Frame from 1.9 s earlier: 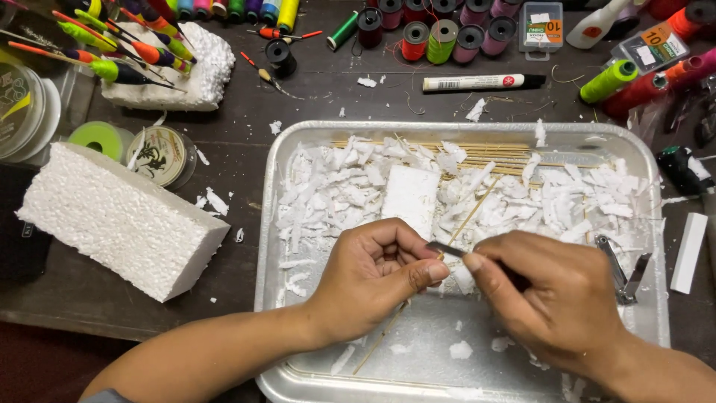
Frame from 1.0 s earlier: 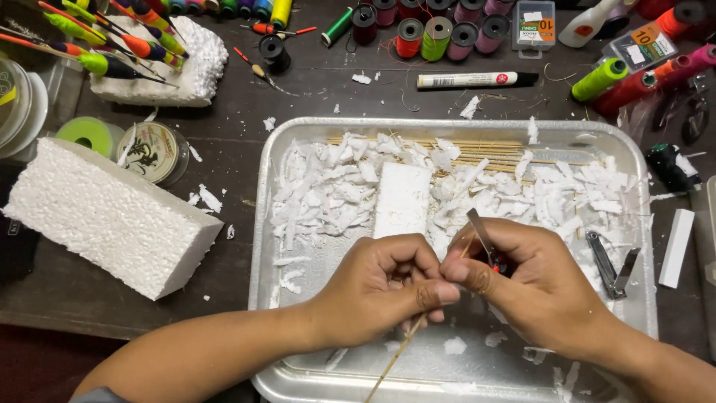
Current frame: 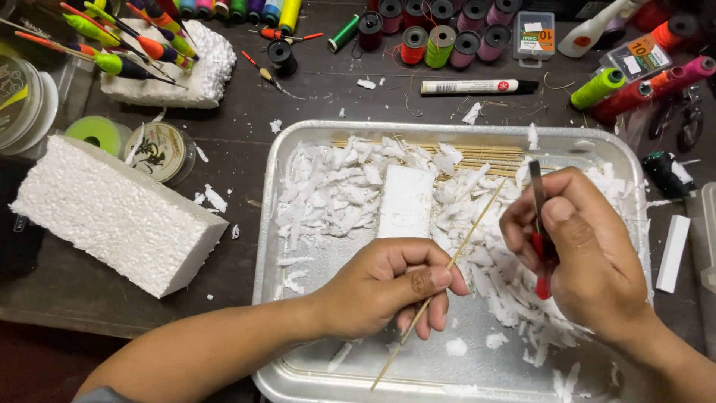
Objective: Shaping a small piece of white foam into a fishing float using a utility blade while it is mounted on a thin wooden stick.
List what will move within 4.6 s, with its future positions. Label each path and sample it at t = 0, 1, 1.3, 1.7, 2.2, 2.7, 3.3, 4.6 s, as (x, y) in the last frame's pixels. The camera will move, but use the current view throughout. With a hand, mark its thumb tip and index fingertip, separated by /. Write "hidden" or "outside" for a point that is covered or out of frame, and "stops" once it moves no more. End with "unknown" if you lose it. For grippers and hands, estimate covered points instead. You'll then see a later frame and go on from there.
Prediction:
thin wooden stick: (439, 283) (434, 273) (434, 274) (430, 271) (427, 270) (427, 271) (419, 273) (421, 282)
red utility knife: (541, 235) (505, 260) (505, 263) (506, 257) (507, 257) (529, 236) (521, 228) (495, 255)
left hand: (449, 276)/(460, 293) (443, 268)/(449, 285) (443, 268)/(449, 284) (442, 268)/(442, 281) (440, 267)/(438, 280) (439, 263)/(440, 279) (434, 256)/(435, 265) (435, 260)/(431, 268)
right hand: (549, 200)/(521, 214) (474, 251)/(481, 252) (476, 248)/(484, 251) (478, 249)/(486, 252) (479, 249)/(486, 252) (507, 232)/(516, 230) (510, 234)/(523, 216) (463, 261)/(480, 258)

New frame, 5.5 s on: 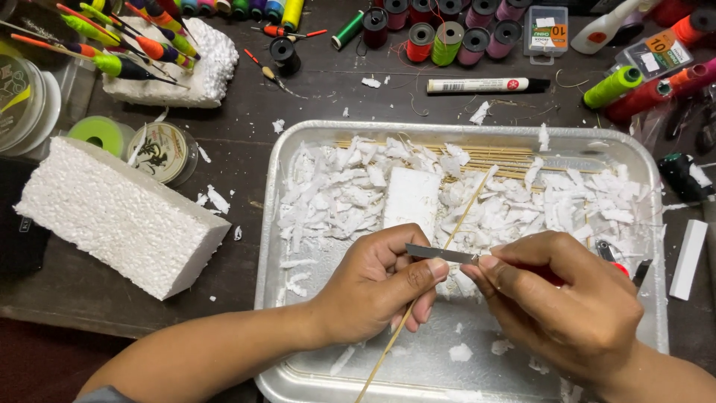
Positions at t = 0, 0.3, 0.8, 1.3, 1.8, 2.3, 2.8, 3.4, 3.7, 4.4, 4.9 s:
thin wooden stick: (423, 289) (421, 288) (425, 287) (428, 287) (434, 290) (436, 326) (441, 332) (426, 327) stops
red utility knife: (512, 265) (520, 256) (527, 244) (538, 232) (571, 209) (552, 240) (515, 259) (527, 248) (519, 269) (513, 267) (529, 252)
left hand: (444, 267)/(429, 284) (442, 267)/(426, 283) (443, 270)/(432, 282) (446, 269)/(439, 284) (444, 267)/(456, 288) (446, 264)/(463, 280) (467, 303)/(460, 297) (452, 273)/(456, 270) (451, 283)/(442, 280) (452, 286)/(437, 283) (454, 291)/(438, 287)
right hand: (474, 270)/(490, 272) (479, 262)/(501, 268) (486, 249)/(512, 255) (505, 228)/(527, 243) (566, 193)/(537, 181) (501, 234)/(502, 246) (471, 261)/(460, 266) (512, 248)/(487, 197) (481, 269)/(502, 270) (475, 276)/(490, 272) (490, 251)/(509, 261)

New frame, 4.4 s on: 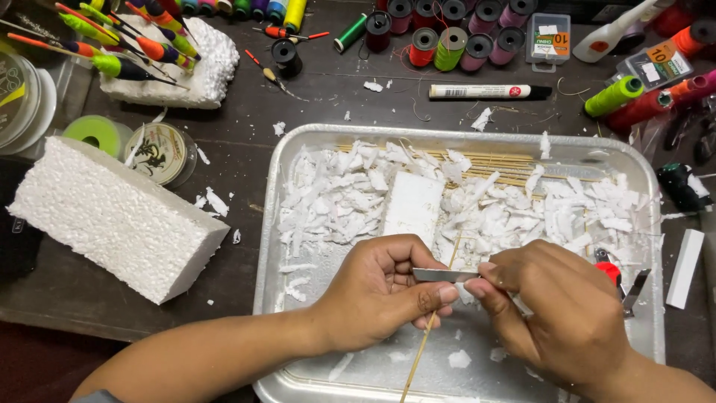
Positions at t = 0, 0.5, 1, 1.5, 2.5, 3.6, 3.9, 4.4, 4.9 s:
red utility knife: (515, 275) (530, 261) (534, 265) (534, 261) (536, 263) (533, 268) (532, 271) (536, 263) (526, 277)
right hand: (477, 283)/(491, 280) (492, 259)/(510, 269) (487, 265)/(504, 269) (494, 260)/(508, 267) (496, 261)/(511, 270) (495, 259)/(515, 267) (486, 267)/(503, 274) (494, 263)/(510, 270) (479, 276)/(497, 283)

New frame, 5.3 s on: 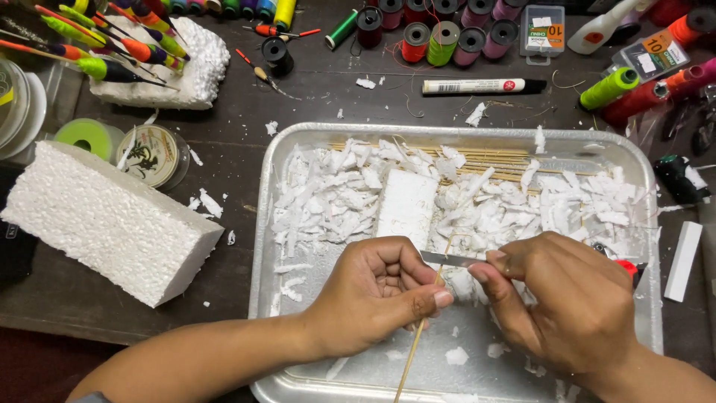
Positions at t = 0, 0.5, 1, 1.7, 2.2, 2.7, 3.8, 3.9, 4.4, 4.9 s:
thin wooden stick: (418, 330) (418, 331) (417, 329) (420, 335) (431, 304) (468, 277) (501, 211) (494, 223) (441, 279) (430, 281)
red utility knife: (526, 265) (530, 257) (512, 281) (551, 225) (508, 285) (518, 272) (548, 232) (541, 239) (502, 280) (513, 264)
left hand: (449, 299)/(430, 292) (450, 301)/(431, 292) (449, 303)/(429, 290) (451, 304)/(432, 294) (420, 246)/(418, 239) (360, 195)/(389, 224) (388, 230)/(409, 230) (411, 239)/(427, 231) (441, 272)/(444, 271) (436, 266)/(446, 268)
right hand: (479, 265)/(500, 273) (492, 254)/(507, 263) (465, 289)/(487, 288) (523, 211)/(547, 222) (448, 301)/(438, 287) (465, 281)/(454, 283) (496, 231)/(503, 227) (489, 240)/(493, 237) (448, 287)/(451, 296) (489, 266)/(495, 259)

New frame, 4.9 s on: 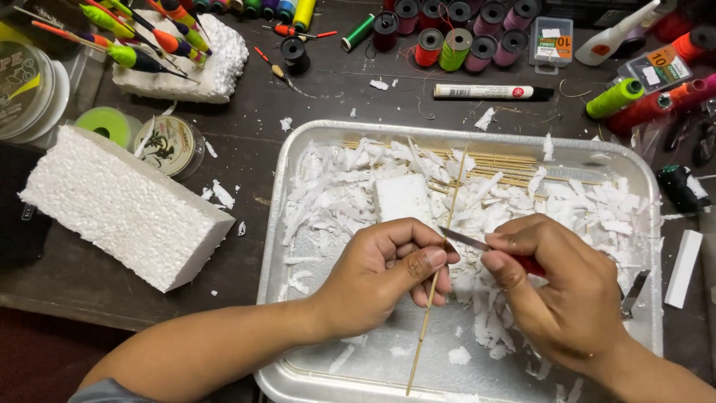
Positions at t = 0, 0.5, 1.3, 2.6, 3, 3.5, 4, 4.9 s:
red utility knife: (517, 259) (511, 261) (516, 253) (532, 242) (535, 241) (540, 240) (532, 251) (534, 252)
left hand: (443, 257)/(452, 261) (447, 267)/(456, 275) (447, 271)/(451, 276) (451, 271)/(456, 280) (450, 274)/(447, 277) (450, 275)/(438, 277) (450, 276)/(432, 274) (449, 280)/(429, 274)
right hand: (493, 259)/(500, 254) (482, 263)/(491, 260) (482, 258)/(496, 263) (492, 244)/(509, 247) (497, 237)/(513, 245) (498, 236)/(518, 250) (491, 249)/(510, 266) (488, 250)/(510, 267)

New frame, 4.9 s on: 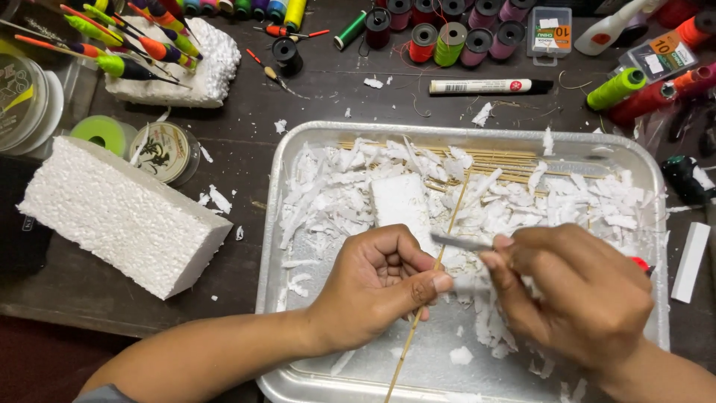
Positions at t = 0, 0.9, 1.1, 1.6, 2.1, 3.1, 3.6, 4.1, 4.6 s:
thin wooden stick: (427, 288) (423, 288) (423, 289) (424, 288) (427, 291) (436, 321) (432, 317) (424, 225) (437, 272)
red utility knife: (534, 255) (526, 266) (540, 247) (540, 245) (542, 235) (529, 265) (523, 267) (534, 261) (514, 278)
left hand: (447, 286)/(427, 279) (446, 282)/(416, 278) (447, 281)/(421, 274) (448, 280)/(422, 273) (451, 284)/(426, 279) (466, 306)/(462, 309) (435, 254)/(444, 242) (413, 217)/(410, 222) (420, 230)/(405, 221)
right hand: (487, 254)/(510, 270) (480, 269)/(505, 278) (499, 240)/(517, 254) (497, 239)/(516, 252) (506, 224)/(524, 236) (471, 273)/(478, 282) (467, 276)/(463, 259) (469, 269)/(478, 274) (452, 296)/(460, 300)

